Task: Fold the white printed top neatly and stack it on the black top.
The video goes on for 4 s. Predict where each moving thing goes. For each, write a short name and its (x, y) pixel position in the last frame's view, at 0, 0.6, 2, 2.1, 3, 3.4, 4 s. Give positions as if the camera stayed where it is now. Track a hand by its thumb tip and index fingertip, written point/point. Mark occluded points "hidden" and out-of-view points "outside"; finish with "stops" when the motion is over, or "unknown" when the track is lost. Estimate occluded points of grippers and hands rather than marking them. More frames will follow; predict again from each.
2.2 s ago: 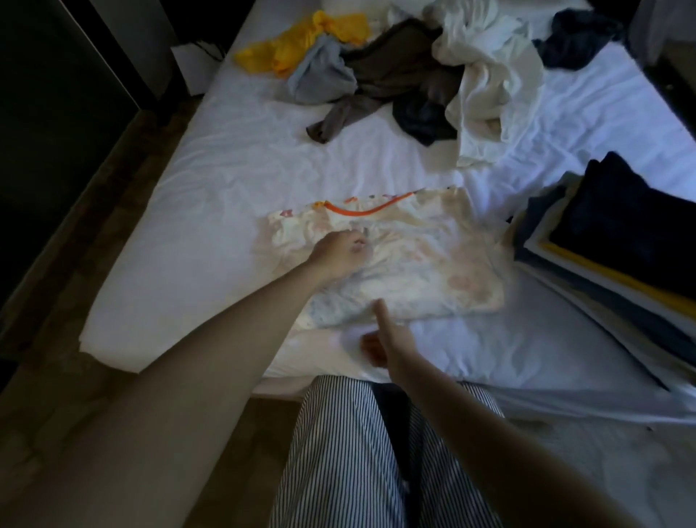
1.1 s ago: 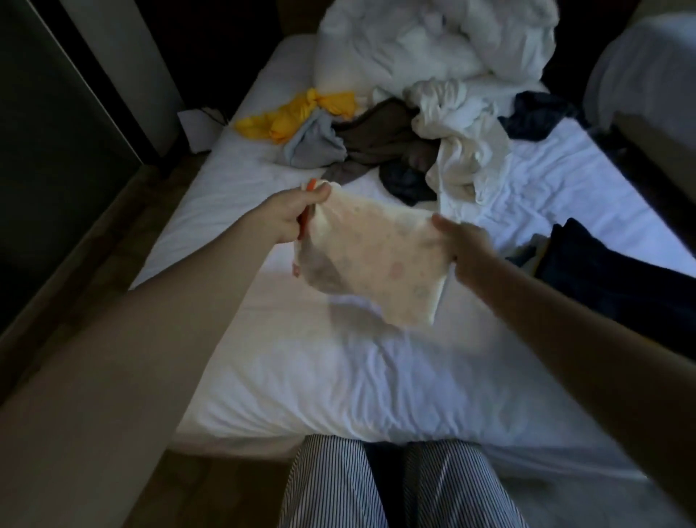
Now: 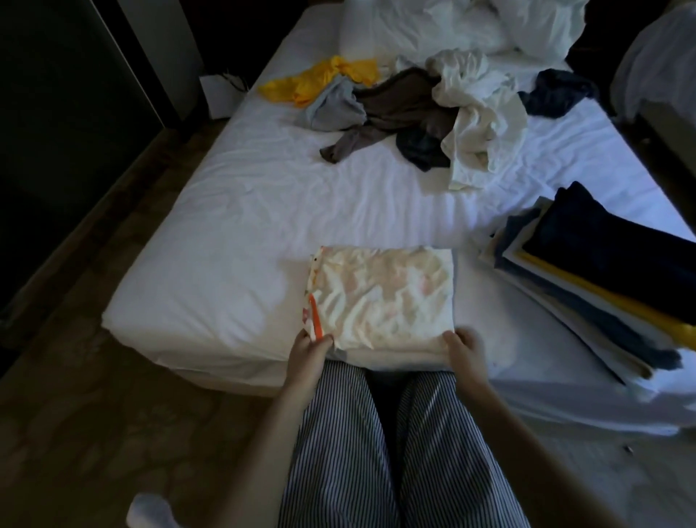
white printed top with orange collar: (382, 298) (381, 305) (498, 232) (538, 223) (618, 259) (599, 282) (634, 268)
left hand: (337, 335)/(332, 325) (384, 289)/(382, 264) (438, 216)/(433, 212) (479, 200)/(474, 196) (634, 230)/(628, 206) (612, 258)/(613, 227) (551, 191)/(546, 198)
right hand: (445, 335)/(443, 339) (384, 298)/(385, 271) (584, 210)/(565, 219) (642, 201)/(616, 209) (652, 230)/(658, 217) (624, 267)/(643, 245) (579, 204)/(572, 197)

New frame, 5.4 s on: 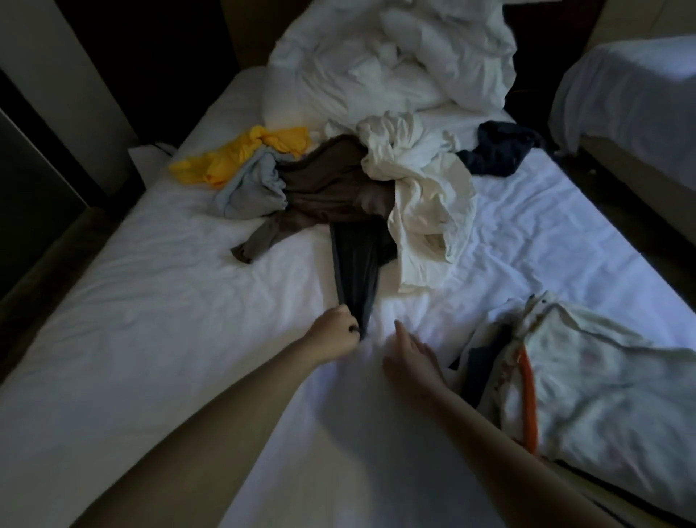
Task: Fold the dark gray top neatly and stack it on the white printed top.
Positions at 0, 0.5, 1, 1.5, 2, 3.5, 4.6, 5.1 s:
dark gray striped top: (357, 261) (348, 320) (340, 414) (290, 521) outside outside outside outside
left hand: (354, 330)/(350, 338) (338, 429)/(342, 441) (323, 450)/(336, 471) outside (322, 462)/(298, 449) (264, 503)/(253, 487) outside outside/(266, 485)
right hand: (390, 352)/(397, 318) (322, 418)/(335, 401) outside (357, 462)/(299, 471) outside (342, 482)/(331, 415) (315, 457)/(285, 429) (323, 442)/(285, 384)

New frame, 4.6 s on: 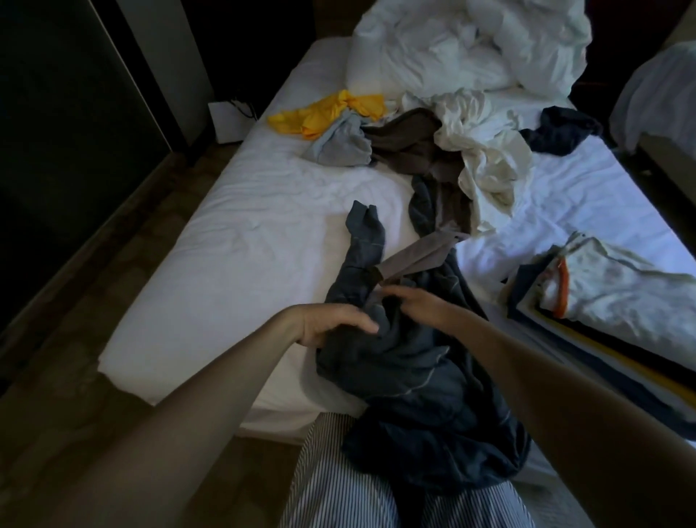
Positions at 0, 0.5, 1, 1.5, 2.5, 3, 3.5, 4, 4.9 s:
dark gray striped top: (419, 376) (413, 380) (404, 338) (421, 231) (403, 249) (410, 125) outside (401, 236) (390, 296)
left hand: (383, 340)/(384, 338) (356, 346)/(373, 321) (318, 253)/(334, 236) outside (308, 95)/(297, 103) outside outside (286, 306)/(281, 310) (275, 328)/(283, 322)
right hand: (405, 311)/(382, 297) (407, 308)/(384, 268) (436, 246)/(442, 251) outside (583, 75)/(554, 114) outside outside (502, 301)/(522, 305) (392, 358)/(375, 339)

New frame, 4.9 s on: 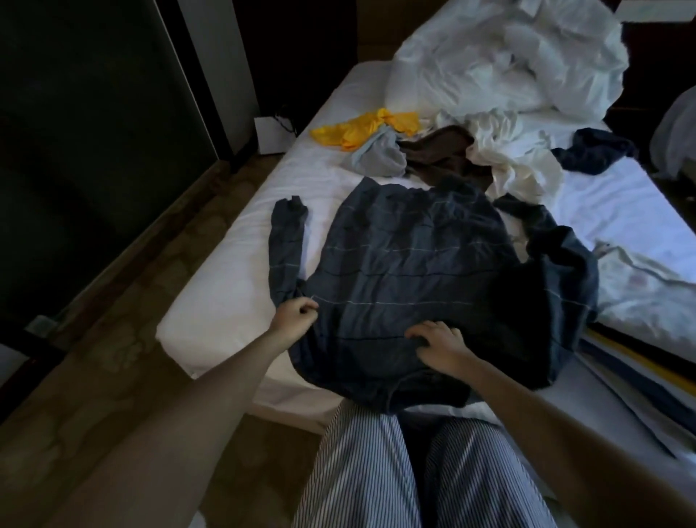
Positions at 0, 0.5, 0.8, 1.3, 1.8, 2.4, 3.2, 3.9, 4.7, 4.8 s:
dark gray striped top: (419, 288) (414, 290) (413, 290) (448, 299) (445, 302) (439, 300) (438, 301) (435, 291) (436, 292) (435, 284)
left hand: (313, 310)/(319, 306) (297, 271)/(279, 252) (274, 249)/(280, 254) (411, 271)/(409, 265) (410, 282)/(409, 270) (409, 284)/(411, 270) (408, 289)/(408, 279) (392, 341)/(398, 301) (499, 275)/(497, 268) (544, 264)/(548, 264)
right hand: (417, 344)/(403, 327) (357, 333)/(366, 324) (358, 341)/(365, 323) (404, 304)/(399, 302) (414, 239)/(409, 232) (438, 234)/(429, 230) (446, 217)/(444, 212) (439, 314)/(442, 292) (529, 329)/(520, 308) (536, 334)/(524, 311)

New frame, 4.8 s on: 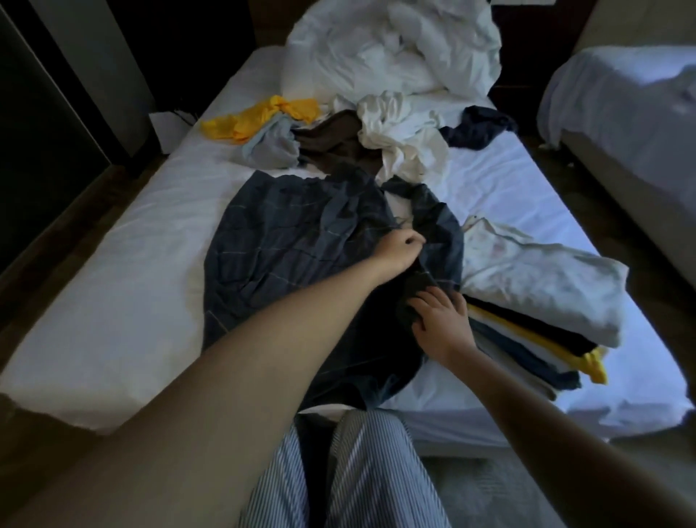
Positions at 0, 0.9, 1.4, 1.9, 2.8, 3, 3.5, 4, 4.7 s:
dark gray striped top: (321, 278) (319, 281) (319, 295) (311, 298) (314, 296) (312, 298) (308, 297) (286, 301) (285, 280)
left hand: (415, 243)/(421, 242) (401, 211)/(420, 226) (286, 204)/(299, 202) (243, 261)/(258, 270) (244, 291)/(240, 282) (240, 307)/(198, 311) (226, 341)/(228, 339) (152, 308)/(167, 308) (160, 267)/(176, 267)
right hand: (413, 315)/(404, 293) (413, 322)/(402, 302) (402, 334)/(400, 317) (389, 340)/(387, 304) (393, 359)/(391, 314) (399, 322)/(417, 312) (395, 336)/(406, 341) (410, 312)/(405, 316) (380, 256)/(384, 251)

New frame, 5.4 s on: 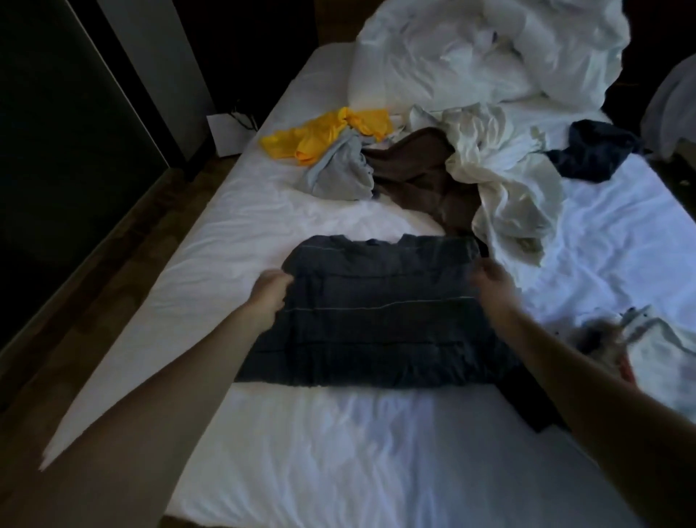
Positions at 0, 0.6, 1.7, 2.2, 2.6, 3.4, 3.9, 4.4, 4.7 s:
dark gray striped top: (381, 310) (378, 313) (367, 433) (371, 424) (376, 426) (391, 425) (393, 428) (365, 404) (382, 280)
left hand: (290, 276)/(294, 278) (286, 344)/(272, 355) (244, 463)/(222, 442) (371, 445)/(371, 403) (323, 410)/(305, 376) (383, 381)/(375, 314) (376, 376)/(355, 346) (326, 299)/(330, 306) (300, 203)/(309, 203)
right hand: (473, 276)/(470, 269) (478, 362)/(495, 364) (497, 501)/(543, 465) (396, 451)/(398, 407) (408, 471)/(420, 434) (351, 498)/(355, 510) (346, 503)/(353, 511) (449, 401)/(449, 394) (481, 230)/(483, 234)

